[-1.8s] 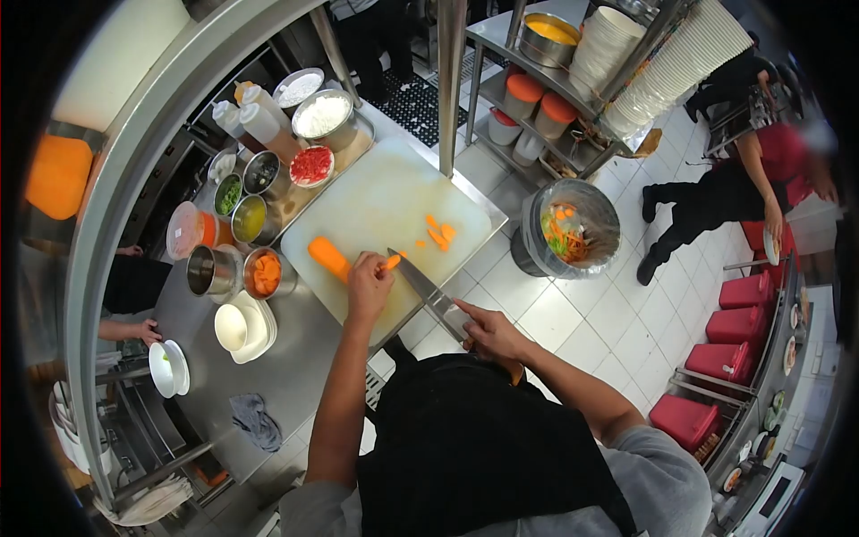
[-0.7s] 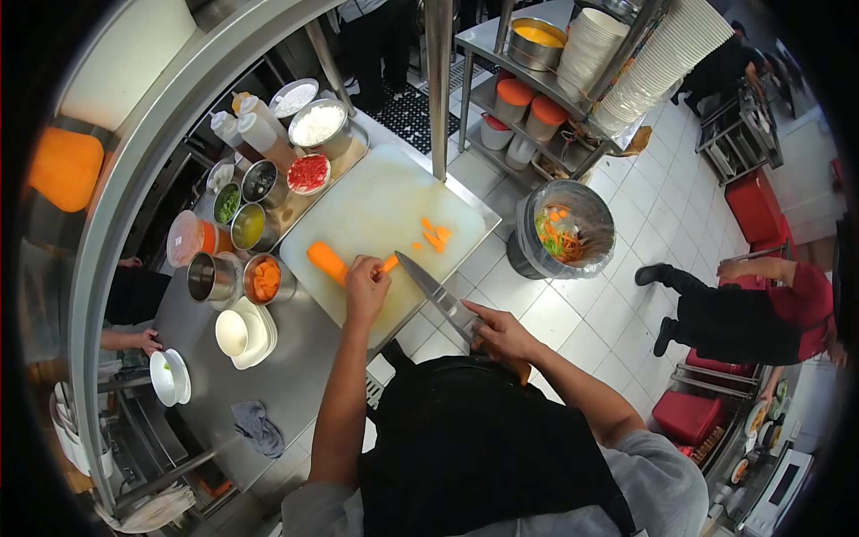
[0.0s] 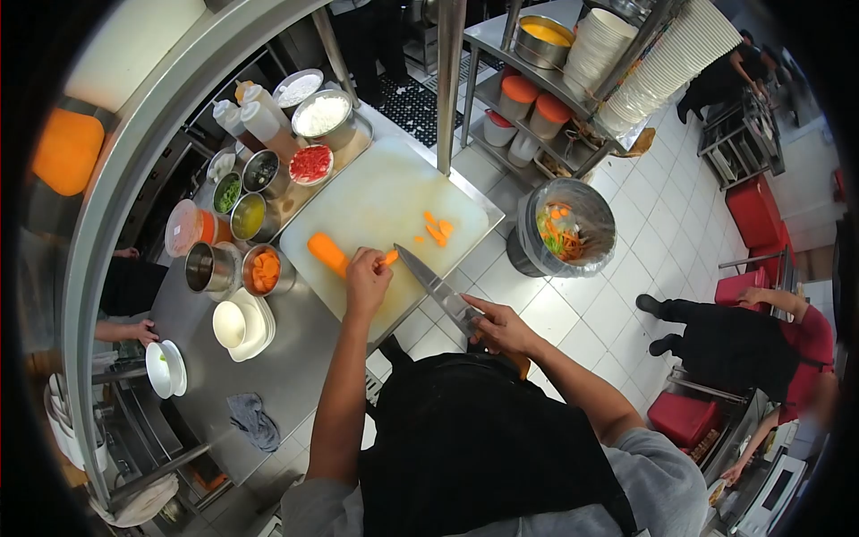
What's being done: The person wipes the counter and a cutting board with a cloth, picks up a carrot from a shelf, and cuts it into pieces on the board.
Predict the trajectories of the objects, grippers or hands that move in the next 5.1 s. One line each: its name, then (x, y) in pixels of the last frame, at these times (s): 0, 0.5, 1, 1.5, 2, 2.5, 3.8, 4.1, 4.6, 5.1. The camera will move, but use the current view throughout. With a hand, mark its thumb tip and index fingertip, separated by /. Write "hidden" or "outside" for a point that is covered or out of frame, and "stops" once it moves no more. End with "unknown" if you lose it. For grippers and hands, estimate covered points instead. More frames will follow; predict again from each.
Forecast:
chef's knife with orange handle: (452, 303) (445, 303) (462, 282) (458, 288) (502, 255) (522, 266) (463, 285) (459, 285) (426, 293) (423, 293)
large peeled carrot: (329, 254) (329, 254) (329, 254) (329, 254) (329, 254) (329, 254) (361, 278) (375, 282) stops
small carrot piece: (389, 258) (390, 258) (393, 257) (367, 230) (373, 224) stops
left hand: (383, 263)/(383, 255) (383, 264)/(383, 255) (384, 265)/(383, 256) (366, 234)/(360, 226) (435, 245)/(423, 212) (471, 258)/(462, 228) (366, 295)/(343, 288) (387, 295)/(362, 290) (389, 292)/(376, 288) (389, 295)/(371, 278)
right hand: (475, 316)/(462, 292) (472, 322)/(458, 293) (486, 311)/(475, 277) (491, 309)/(473, 279) (523, 287)/(525, 269) (542, 298)/(547, 269) (493, 316)/(491, 297) (492, 320)/(489, 302) (464, 322)/(463, 307) (460, 323)/(460, 308)

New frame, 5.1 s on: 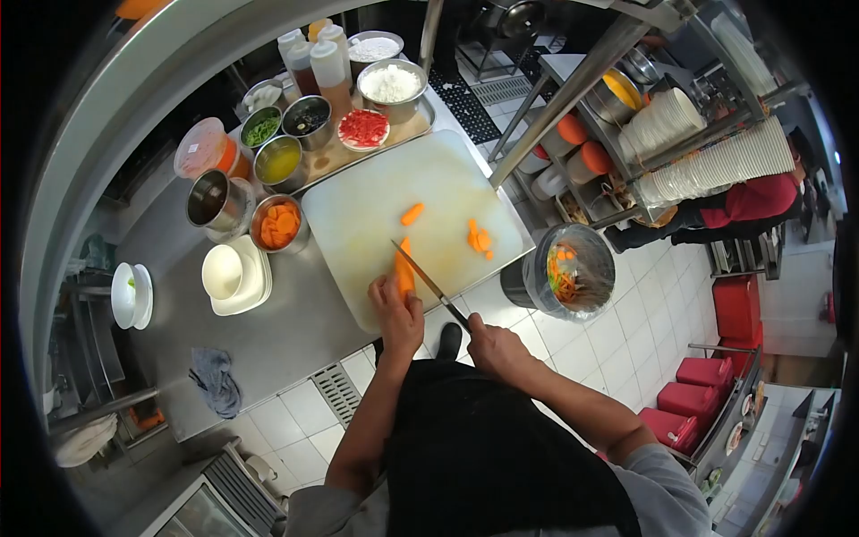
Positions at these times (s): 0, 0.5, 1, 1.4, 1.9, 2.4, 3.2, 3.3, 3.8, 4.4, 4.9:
chef's knife with orange handle: (444, 299) (440, 302) (436, 300) (413, 279) (462, 264) (491, 300) (463, 296) (463, 297) (465, 299) (454, 292) (481, 285)
large peeled carrot: (404, 273) (406, 271) (405, 270) (400, 281) (366, 262) (361, 269) stops
angled carrot chunk: hidden hidden hidden (414, 247) (414, 247) (417, 247) (433, 267) (434, 268) (434, 266) (435, 260) (433, 269)
left hand: (409, 291)/(396, 269) (409, 294)/(399, 270) (412, 296)/(399, 270) (405, 293)/(393, 272) (375, 272)/(360, 252) (430, 254)/(417, 229) (432, 264)/(432, 252) (433, 264)/(434, 252) (432, 264)/(435, 252) (431, 267)/(431, 256) (423, 271)/(435, 254)
right hand: (474, 340)/(477, 325) (471, 342)/(472, 329) (463, 338)/(465, 325) (436, 313)/(439, 301) (479, 308)/(485, 294) (507, 339)/(513, 330) (485, 338)/(490, 326) (486, 339)/(490, 328) (490, 341)/(493, 330) (475, 329)/(477, 316) (498, 316)/(501, 307)

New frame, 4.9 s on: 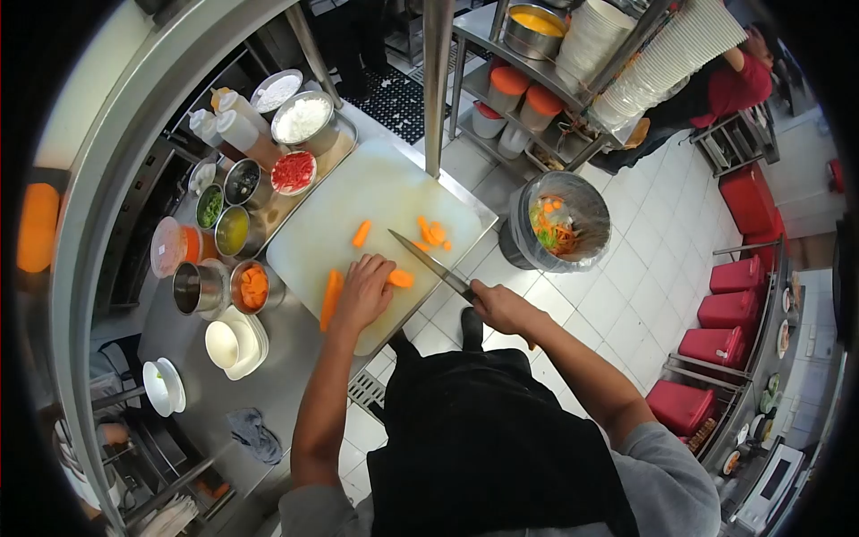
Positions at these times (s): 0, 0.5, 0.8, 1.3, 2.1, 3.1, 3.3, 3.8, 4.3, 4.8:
chef's knife with orange handle: (450, 277) (431, 287) (431, 290) (437, 303) (427, 294) (440, 287) (441, 288) (443, 292) (445, 284) (449, 272)
angled carrot chunk: (397, 278) (400, 273) (401, 275) (403, 275) (402, 275) (412, 268) (412, 267) (412, 268) (413, 268) (406, 276)
left hand: (387, 284)/(393, 264) (405, 279)/(398, 268) (401, 277)/(398, 266) (403, 276)/(401, 266) (403, 277)/(402, 265) (405, 268)/(403, 260) (406, 268)/(406, 262) (406, 268)/(406, 260) (405, 269)/(405, 258) (400, 281)/(399, 264)
right hand: (476, 302)/(478, 291) (458, 320)/(461, 304) (459, 324)/(461, 310) (466, 342)/(468, 329) (451, 329)/(453, 315) (470, 325)/(472, 310) (471, 326)/(473, 311) (473, 329)/(475, 316) (473, 313)/(472, 297) (479, 303)/(481, 291)

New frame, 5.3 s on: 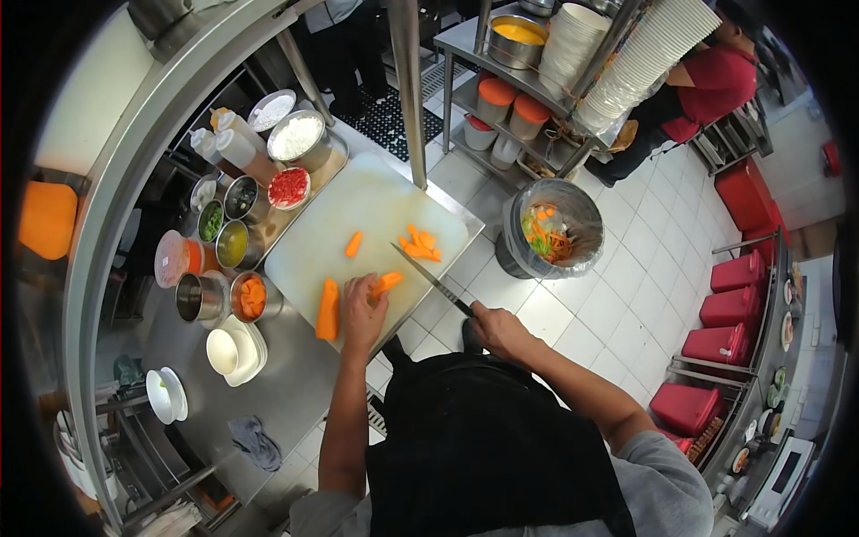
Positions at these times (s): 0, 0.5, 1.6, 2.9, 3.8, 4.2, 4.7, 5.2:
chef's knife with orange handle: (447, 291) (464, 309) (444, 318) (432, 311) (435, 313) stops
right hand: (472, 321)/(477, 312) (489, 322)/(476, 302) (478, 353)/(465, 321) (464, 343)/(453, 314) (472, 348)/(459, 319) (474, 353)/(463, 322) (473, 357)/(462, 323) (468, 352)/(457, 319)

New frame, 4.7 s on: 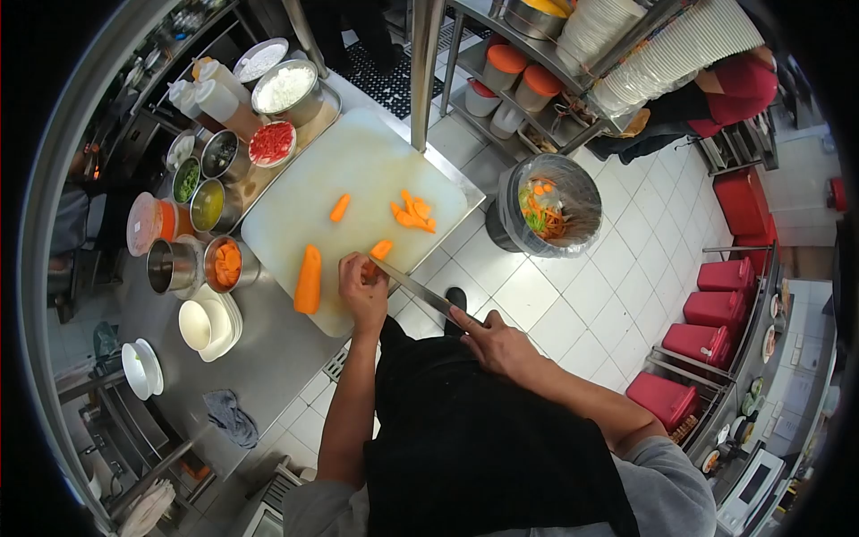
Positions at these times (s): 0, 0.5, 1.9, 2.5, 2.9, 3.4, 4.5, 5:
chef's knife with orange handle: (431, 297) (429, 294) (448, 285) (465, 287) (462, 275) (436, 271) (432, 287) (429, 284)
left hand: (381, 267)/(370, 257) (380, 266)/(370, 256) (361, 232)/(364, 229) (378, 261)/(374, 237) (373, 251)/(358, 240) (376, 256)/(364, 244) stops
right hand: (465, 340)/(455, 303) (460, 335)/(450, 298) (486, 298)/(466, 294) (498, 307)/(481, 292) (491, 300)/(478, 280) (474, 314)/(463, 286) (465, 325)/(455, 295) (462, 320)/(450, 288)

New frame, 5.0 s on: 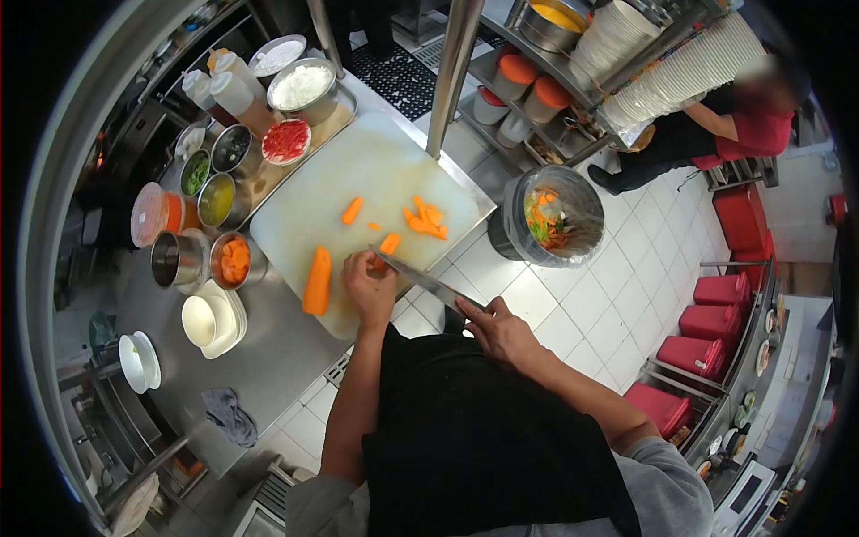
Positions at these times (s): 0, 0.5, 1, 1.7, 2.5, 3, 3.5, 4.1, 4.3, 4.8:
chef's knife with orange handle: (440, 290) (437, 284) (443, 294) (442, 293) (464, 293) (485, 284) (508, 303) (460, 313) stops
angled carrot chunk: (388, 247) (387, 248) (388, 247) (387, 247) (385, 250) (385, 250) (376, 242) (369, 277) stops
left hand: (389, 265)/(376, 254) (388, 263)/(378, 254) (391, 264)/(378, 253) (389, 262)/(377, 254) (375, 251)/(364, 232) (382, 218)/(382, 214) (382, 249)/(377, 227) (369, 285)/(362, 271) stops
right hand: (471, 326)/(461, 294) (472, 312)/(461, 291) (478, 332)/(468, 305) (471, 331)/(464, 299) (504, 310)/(483, 305) (518, 304)/(499, 298) (534, 317)/(520, 320) (488, 325)/(468, 297) stops

